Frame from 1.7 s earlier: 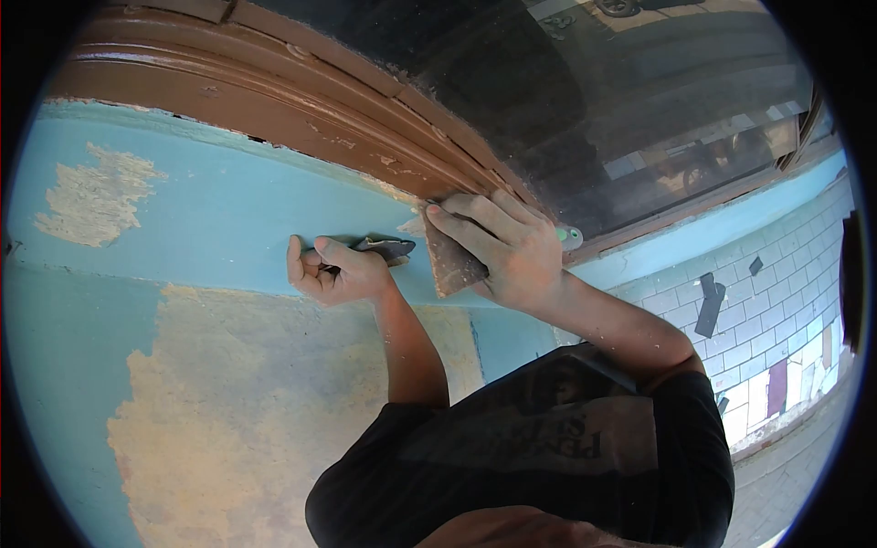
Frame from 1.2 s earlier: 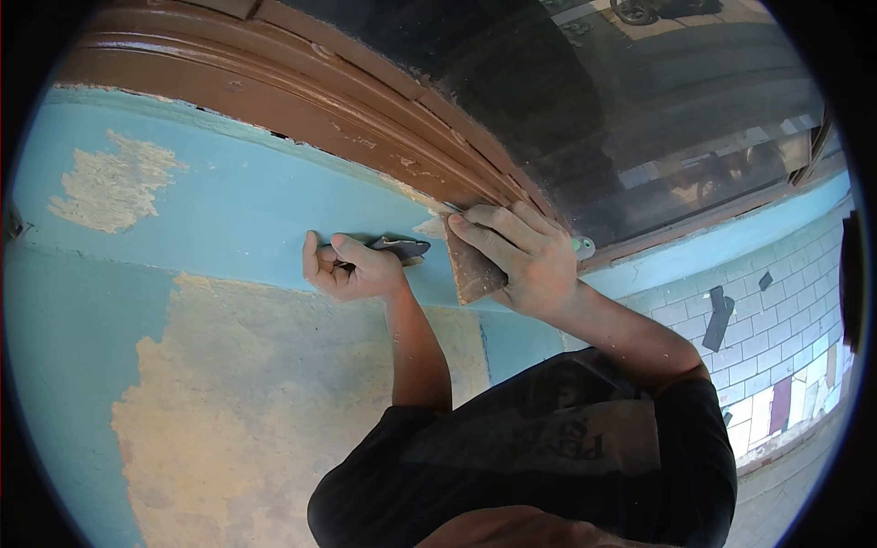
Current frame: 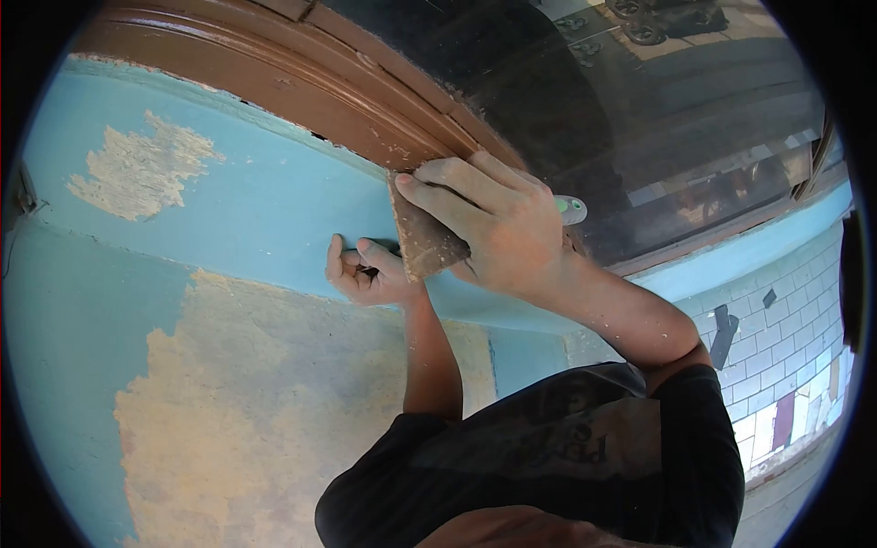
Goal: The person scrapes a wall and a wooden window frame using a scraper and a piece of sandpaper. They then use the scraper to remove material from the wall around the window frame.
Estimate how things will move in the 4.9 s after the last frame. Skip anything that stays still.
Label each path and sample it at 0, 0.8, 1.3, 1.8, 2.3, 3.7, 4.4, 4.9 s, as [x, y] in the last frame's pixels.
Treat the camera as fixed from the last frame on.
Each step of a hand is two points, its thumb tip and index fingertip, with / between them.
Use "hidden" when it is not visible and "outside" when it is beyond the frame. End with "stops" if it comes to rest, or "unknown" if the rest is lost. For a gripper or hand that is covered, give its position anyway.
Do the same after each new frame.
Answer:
metal scraper with green-grey handle: [447, 241] [472, 254] [453, 244] [478, 260] [455, 246] [482, 255] [470, 245] [481, 256]
folded dark sandpaper: [385, 248] [409, 257] [394, 248] [413, 257] [396, 250] [407, 241] [399, 235] [407, 241]
left hand: [358, 241]/[332, 239] [356, 241]/[332, 237] [358, 239]/[333, 235] [359, 240]/[338, 233] [359, 245]/[341, 236] [359, 212]/[333, 209] [355, 218]/[328, 214] [357, 213]/[333, 208]
right hand: [446, 236]/[411, 187] [458, 248]/[437, 202] [447, 237]/[419, 188] [465, 256]/[448, 211] [453, 241]/[422, 191] [482, 257]/[447, 210] [468, 257]/[439, 206] [474, 262]/[447, 213]

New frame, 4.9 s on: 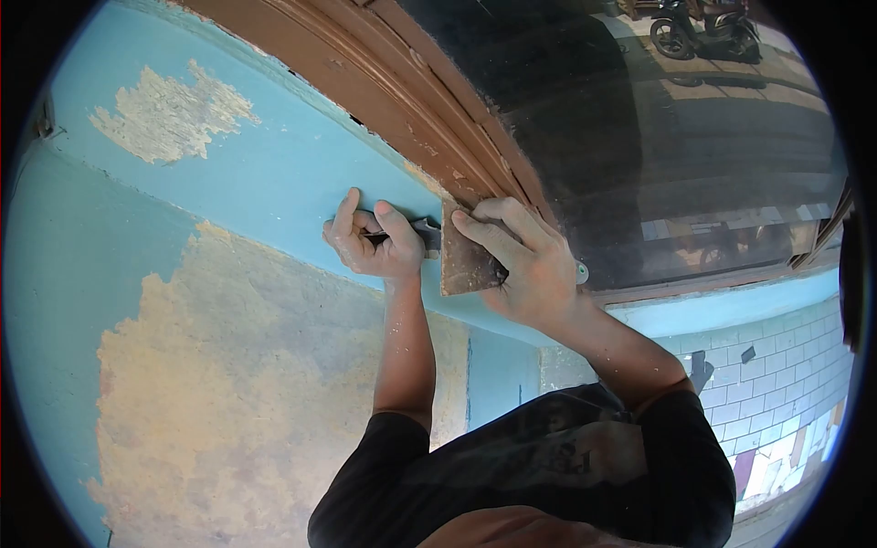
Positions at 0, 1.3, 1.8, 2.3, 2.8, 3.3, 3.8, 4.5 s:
metal scraper with green-grey handle: [484, 262] [454, 236] [419, 212] [430, 242] [418, 212] [437, 214] [434, 206] [442, 226]
folded dark sandpaper: [417, 233] [378, 231] stops
left hand: [375, 197]/[352, 187] [390, 193]/[356, 187] [399, 195]/[353, 189] [393, 191]/[347, 192] [394, 197]/[354, 191] stops
right hand: [476, 265]/[461, 216] [444, 233]/[420, 187] [422, 229]/[401, 168] [424, 255]/[415, 196] [416, 225]/[394, 170] [418, 217]/[396, 161] [427, 216]/[397, 157] [429, 228]/[406, 176]

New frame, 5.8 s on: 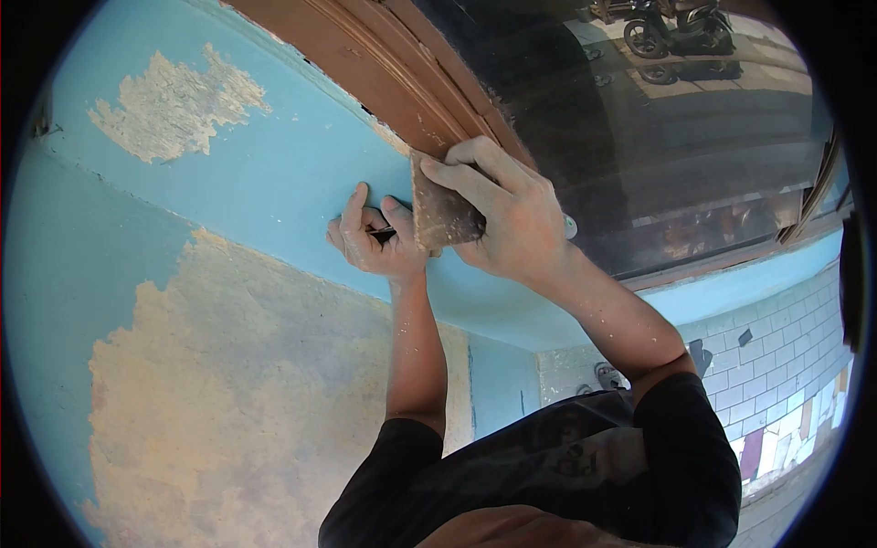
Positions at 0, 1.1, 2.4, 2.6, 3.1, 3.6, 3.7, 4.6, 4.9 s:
metal scraper with green-grey handle: [462, 215] [454, 214] [489, 196] [495, 207] [484, 198] [465, 232] [457, 226] [461, 226] [518, 288]
folded dark sandpaper: [386, 232] [385, 235] [437, 239] [435, 242] [435, 241] [405, 239] [407, 239] [409, 239] [482, 328]
left hand: [388, 193]/[361, 185] [391, 199]/[365, 188] [401, 203]/[363, 187] [401, 204]/[364, 186] [400, 204]/[366, 186] [403, 204]/[368, 188] [404, 204]/[367, 188] [403, 203]/[368, 189] [465, 274]/[457, 247]
right hand: [447, 221]/[430, 164] [439, 217]/[421, 164] [458, 194]/[461, 181] [464, 198]/[466, 186] [452, 197]/[454, 183] [470, 223]/[429, 185] [468, 216]/[425, 177] [467, 219]/[423, 182] [483, 294]/[483, 269]

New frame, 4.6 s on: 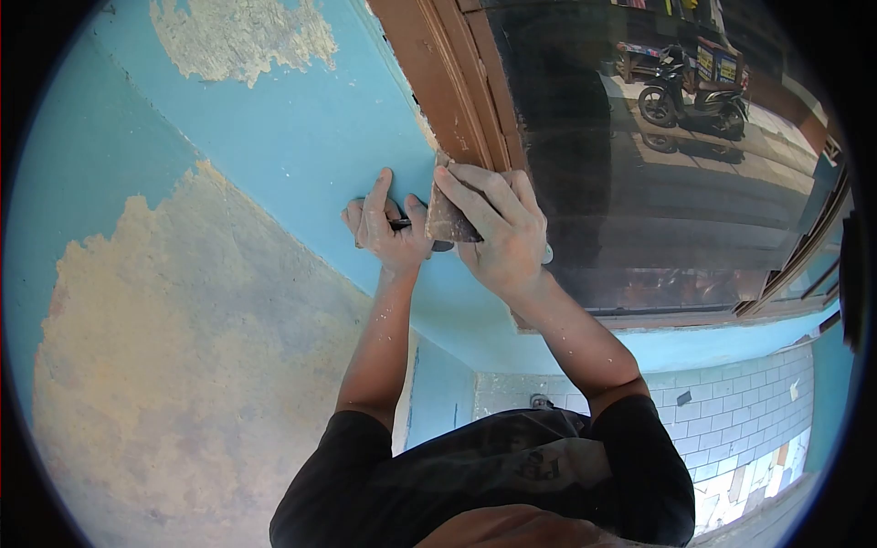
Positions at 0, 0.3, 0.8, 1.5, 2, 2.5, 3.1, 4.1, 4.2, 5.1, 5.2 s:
metal scraper with green-grey handle: [463, 223] [498, 289] [474, 323] [590, 297] [595, 307] [583, 300] [493, 270] [493, 269] [487, 256] [494, 262] [497, 274]
folded dark sandpaper: [407, 225] [454, 321] [459, 367] [475, 313] [423, 344] [440, 336] [399, 319] [407, 208] stops
left hand: [411, 191]/[383, 169] [451, 268]/[447, 243] [426, 303]/[445, 305] [419, 271]/[434, 267] [385, 360]/[399, 337] [387, 320]/[398, 306] [368, 271]/[356, 259] [373, 173]/[353, 164] stops
right hand: [467, 219]/[444, 176] [467, 288]/[470, 266] [470, 389]/[489, 315] [594, 325]/[582, 296] [606, 325]/[584, 288] [583, 325]/[559, 276] [483, 303]/[475, 235] [481, 301]/[469, 235] [480, 299]/[466, 229] [485, 304]/[470, 231] [487, 313]/[472, 248]

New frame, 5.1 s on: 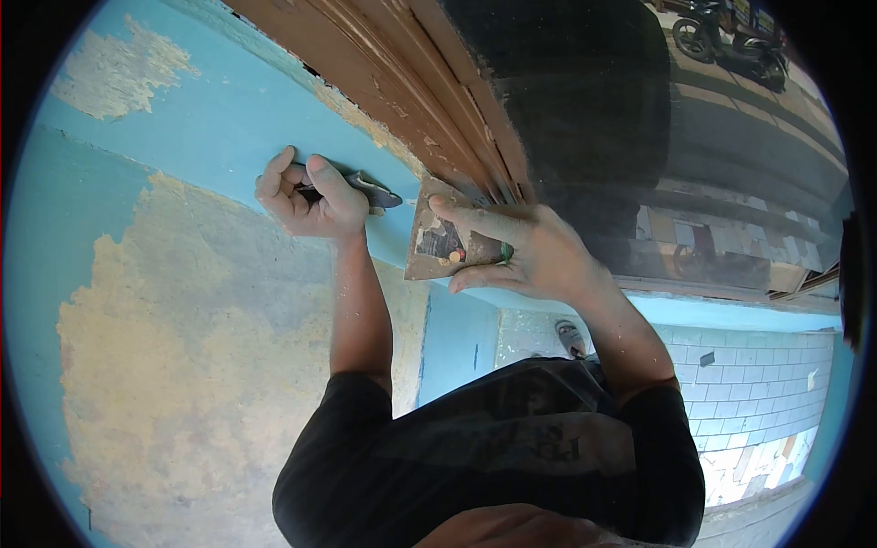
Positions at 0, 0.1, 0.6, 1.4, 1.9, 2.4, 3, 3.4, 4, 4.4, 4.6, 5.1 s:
metal scraper with green-grey handle: [473, 245] [481, 255] [476, 243] [468, 237] [459, 225] [469, 235] [470, 235] [464, 223] [447, 222] [446, 226] [440, 229] [386, 195]
folded dark sandpaper: [362, 188] [361, 188] [362, 188] [361, 190] [357, 190] [357, 190] [359, 194] [359, 192] [352, 192] [351, 193] [349, 195] [306, 192]
left hand: [311, 160]/[286, 155] [308, 160]/[285, 153] [310, 159]/[285, 151] [310, 162]/[287, 153] [311, 161]/[291, 150] [317, 159]/[290, 150] [313, 155]/[292, 146] [311, 160]/[290, 150] [310, 159]/[291, 147] [316, 162]/[294, 149] [317, 162]/[295, 147] [320, 163]/[304, 150]
right hand: [461, 297]/[441, 208] [469, 301]/[449, 223] [458, 299]/[437, 210] [457, 294]/[434, 205] [446, 285]/[422, 184] [450, 277]/[430, 191] [455, 265]/[427, 182] [448, 274]/[419, 182] [454, 255]/[409, 177] [431, 280]/[423, 176] [423, 285]/[420, 169] [368, 270]/[347, 124]

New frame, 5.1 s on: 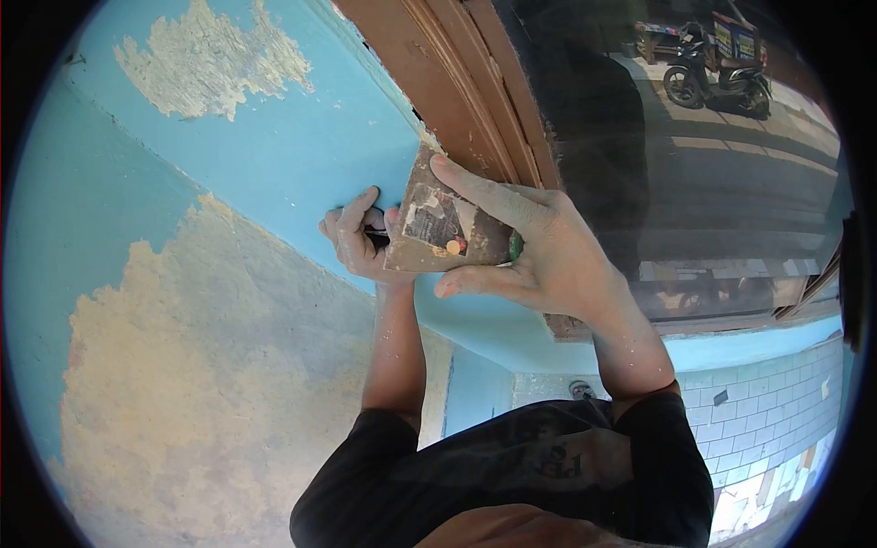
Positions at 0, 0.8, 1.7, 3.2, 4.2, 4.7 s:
metal scraper with green-grey handle: [474, 233] [487, 219] [475, 198] [481, 214] stops
right hand: [450, 301]/[443, 168] [456, 290]/[452, 158] [444, 276]/[437, 140] [446, 281]/[447, 143] [445, 284]/[443, 141] [449, 282]/[437, 139]

